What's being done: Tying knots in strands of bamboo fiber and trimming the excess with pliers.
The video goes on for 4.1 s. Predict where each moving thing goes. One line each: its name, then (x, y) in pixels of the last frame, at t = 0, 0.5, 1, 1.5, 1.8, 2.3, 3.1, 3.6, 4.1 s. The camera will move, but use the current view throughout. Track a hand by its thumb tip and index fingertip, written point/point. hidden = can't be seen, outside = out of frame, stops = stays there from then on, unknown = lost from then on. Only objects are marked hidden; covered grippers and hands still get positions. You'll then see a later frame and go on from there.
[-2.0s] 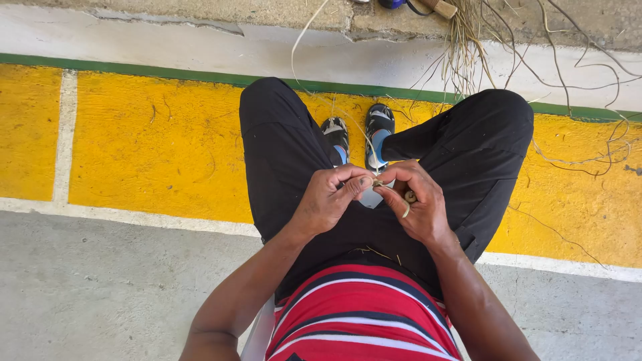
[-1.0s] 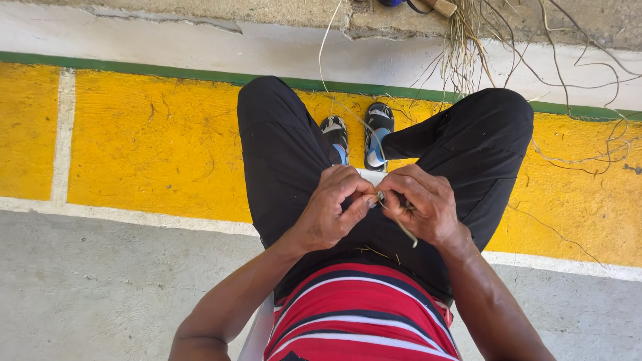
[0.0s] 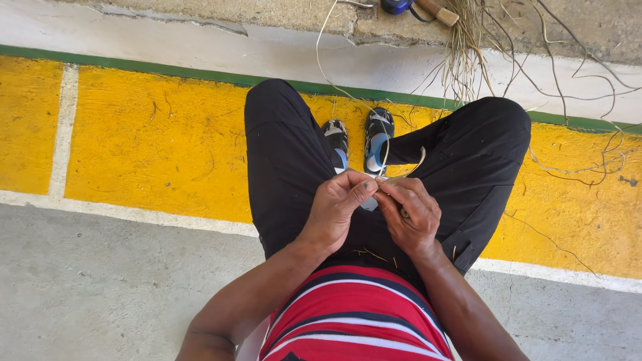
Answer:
thin bamboo fiber strand with a knot: (379, 178) (373, 178) (375, 177) (312, 129) (332, 120) (340, 128) (364, 139) (372, 151) (370, 159)
blue and brown handled knife tool: (404, 213) (445, 182) (445, 132) (445, 98) (402, 48) (398, 13) stops
left hand: (369, 186)/(374, 184) (370, 186)/(364, 184) (370, 185)/(368, 182) (311, 139)/(309, 135) (328, 152)/(327, 144) (334, 139)/(338, 133) (357, 146)/(361, 142) (360, 154)/(369, 156) (365, 163)/(367, 160)
right hand: (374, 192)/(383, 183) (475, 128)/(455, 129) (379, 189)/(380, 177) (441, 64)/(449, 51) (396, 58)/(403, 43) (401, 7)/outside (367, 154)/(367, 140) (369, 168)/(374, 152) (381, 163)/(385, 149)

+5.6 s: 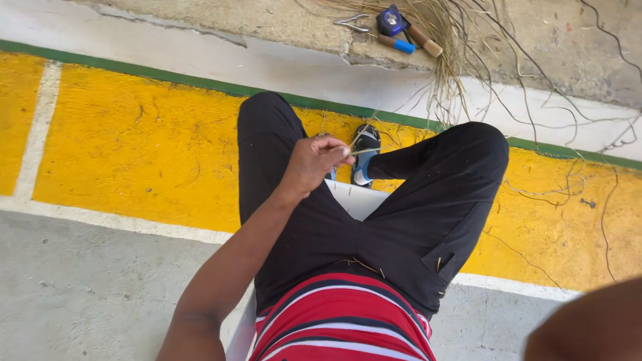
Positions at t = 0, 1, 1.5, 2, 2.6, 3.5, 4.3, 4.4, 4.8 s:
thin bamboo fiber strand with a knot: (353, 150) (377, 174) (370, 206) (364, 196) (379, 194) (381, 183) (374, 171) (374, 170) (367, 168)
left hand: (345, 151)/(348, 151) (370, 169)/(376, 173) (357, 202)/(367, 206) (356, 190)/(368, 196) (367, 190)/(378, 194) (371, 200)/(376, 192) (364, 190)/(361, 187) (365, 184)/(361, 179) (357, 179)/(350, 174)
right hand: (587, 196)/(599, 182) (374, 189)/(380, 182) (385, 201)/(377, 189) (566, 117)/(555, 125) (406, 148)/(382, 166) (387, 152)/(385, 174) (376, 173)/(370, 170) (369, 171)/(370, 172) (432, 106)/(421, 114)

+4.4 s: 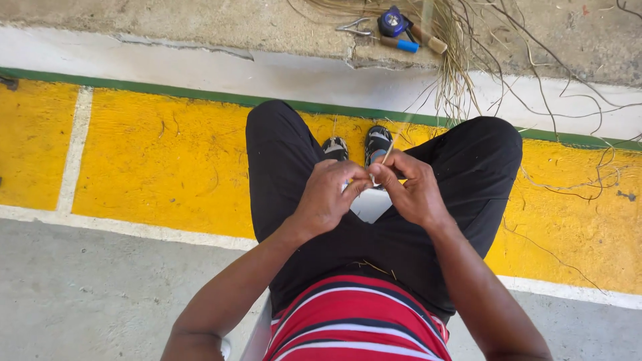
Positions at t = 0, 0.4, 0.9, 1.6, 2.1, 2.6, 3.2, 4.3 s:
thin bamboo fiber strand with a knot: (379, 168) (372, 167) (393, 151) (368, 185) (368, 186) (370, 186) (361, 202) (346, 181)
left hand: (370, 183)/(367, 178) (363, 178)/(356, 174) (332, 167)/(328, 165) (365, 178)/(364, 182) (367, 181)/(364, 185) (369, 183)/(367, 187) (351, 199)/(357, 202) (371, 198)/(379, 183)
right hand: (374, 170)/(376, 171) (434, 102)/(424, 110) outside/(636, 135) (405, 187)/(415, 180) (404, 187)/(415, 181) (391, 193)/(398, 188) (409, 171)/(393, 171) (364, 204)/(334, 186)

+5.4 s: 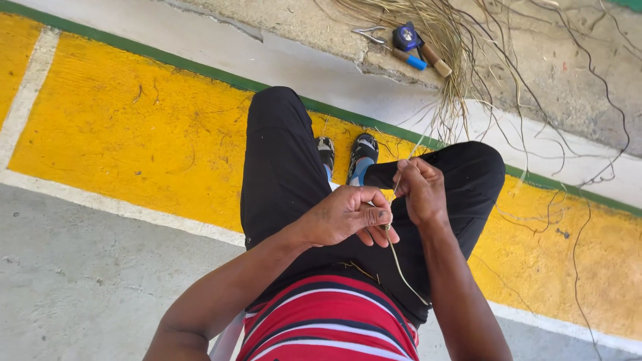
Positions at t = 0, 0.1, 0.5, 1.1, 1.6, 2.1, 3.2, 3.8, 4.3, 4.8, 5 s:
thin bamboo fiber strand with a knot: (389, 209) (393, 209) (393, 211) (385, 205) (372, 201) (368, 208) (378, 194) (373, 190) (401, 145) (355, 134) (380, 163)
left hand: (388, 210)/(386, 221) (390, 214)/(389, 223) (386, 217)/(389, 216) (385, 210)/(378, 212) (369, 206)/(367, 210) (367, 209)/(366, 212) (379, 204)/(368, 197) (371, 196)/(364, 196) (339, 156)/(336, 154) (348, 141)/(346, 144) (376, 160)/(378, 166)
right hand: (403, 162)/(400, 176) (405, 161)/(402, 176) (437, 149)/(434, 168) (386, 184)/(397, 195) (380, 201)/(384, 199) (373, 213)/(376, 204) (378, 193)/(379, 188) (396, 167)/(392, 170) (558, 116)/(549, 121) (626, 207)/(627, 194) (477, 196)/(495, 167)

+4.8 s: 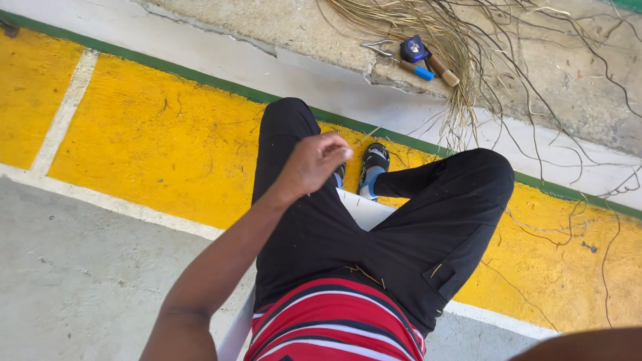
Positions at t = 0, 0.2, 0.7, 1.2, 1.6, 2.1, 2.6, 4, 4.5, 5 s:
thin bamboo fiber strand with a knot: (356, 146) (379, 173) (380, 179) (380, 178) (377, 181) (371, 201) (371, 193) (393, 208) (401, 208) (397, 192)
left hand: (349, 153)/(348, 156) (376, 171)/(377, 177) (377, 180)/(377, 187) (374, 180)/(375, 188) (370, 182)/(370, 191) (365, 190)/(373, 200) (365, 186)/(373, 192) (393, 206)/(402, 208) (396, 202)/(401, 208) (392, 206)/(400, 200)
right hand: outside (474, 205)/(492, 177) (404, 190)/(412, 188) (393, 193)/(399, 189) (388, 195)/(394, 193) (380, 200)/(378, 190) (557, 155)/(582, 125) (396, 159)/(392, 171) (399, 176)/(390, 191) (422, 141)/(417, 166)

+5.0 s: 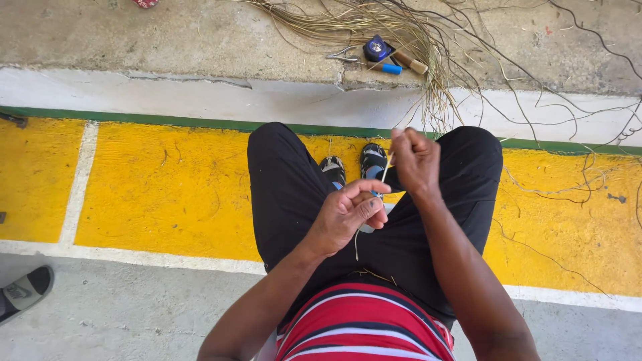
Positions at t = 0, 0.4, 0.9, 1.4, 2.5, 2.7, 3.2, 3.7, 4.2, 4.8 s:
thin bamboo fiber strand with a knot: (382, 186) (391, 198) (369, 183) (365, 171) (342, 153) (367, 169) (370, 180) (371, 185) (373, 206) (383, 176)
left hand: (377, 201)/(387, 192) (389, 215)/(393, 214) (374, 192)/(367, 188) (364, 180)/(363, 181) (339, 157)/(340, 158) (368, 164)/(369, 168) (369, 175)/(367, 180) (366, 179)/(371, 185) (365, 198)/(374, 201) (370, 187)/(378, 187)
right hand: (396, 131)/(398, 156) (401, 134)/(412, 160) (377, 167)/(374, 166) (367, 168)/(368, 167) (581, 171)/(592, 165) (424, 179)/(437, 170) (412, 179)/(421, 174) (386, 187)/(389, 171) (384, 207)/(379, 194) (470, 133)/(464, 129)

